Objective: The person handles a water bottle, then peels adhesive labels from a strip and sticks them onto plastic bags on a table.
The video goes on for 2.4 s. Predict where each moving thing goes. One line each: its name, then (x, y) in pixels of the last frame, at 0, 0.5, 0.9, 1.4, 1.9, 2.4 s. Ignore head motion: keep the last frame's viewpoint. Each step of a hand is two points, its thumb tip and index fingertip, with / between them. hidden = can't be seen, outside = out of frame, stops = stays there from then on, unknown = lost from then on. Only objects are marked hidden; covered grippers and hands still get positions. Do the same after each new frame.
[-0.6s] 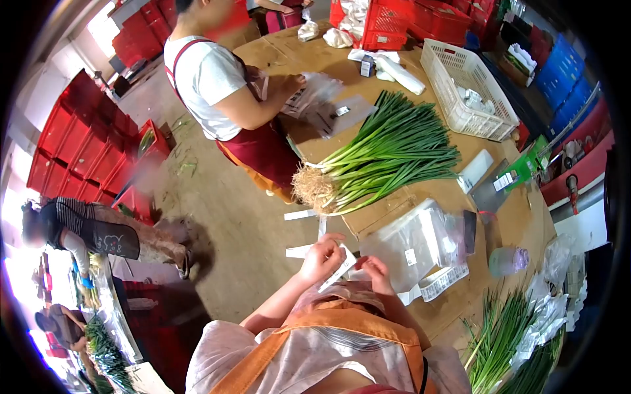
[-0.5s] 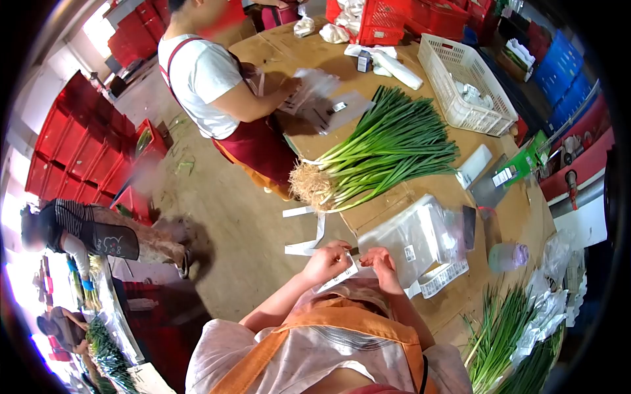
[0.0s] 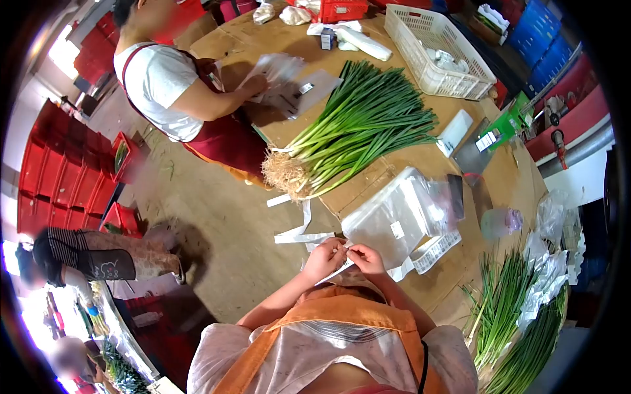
white label strip: (338, 270) (336, 266) (336, 271) (347, 268) (342, 259) (354, 258)
small white adhesive label: hidden hidden hidden hidden (350, 246) (398, 230)
left hand: (344, 250)/(341, 252) (338, 251)/(338, 253) (343, 261)/(342, 256) (352, 261)/(353, 254) (348, 252)/(340, 249) (357, 255)/(353, 254)
right hand: (349, 255)/(347, 252) (345, 257)/(347, 255) (346, 260)/(348, 257) (355, 259)/(358, 255) (355, 253)/(357, 245) (392, 254)/(398, 245)

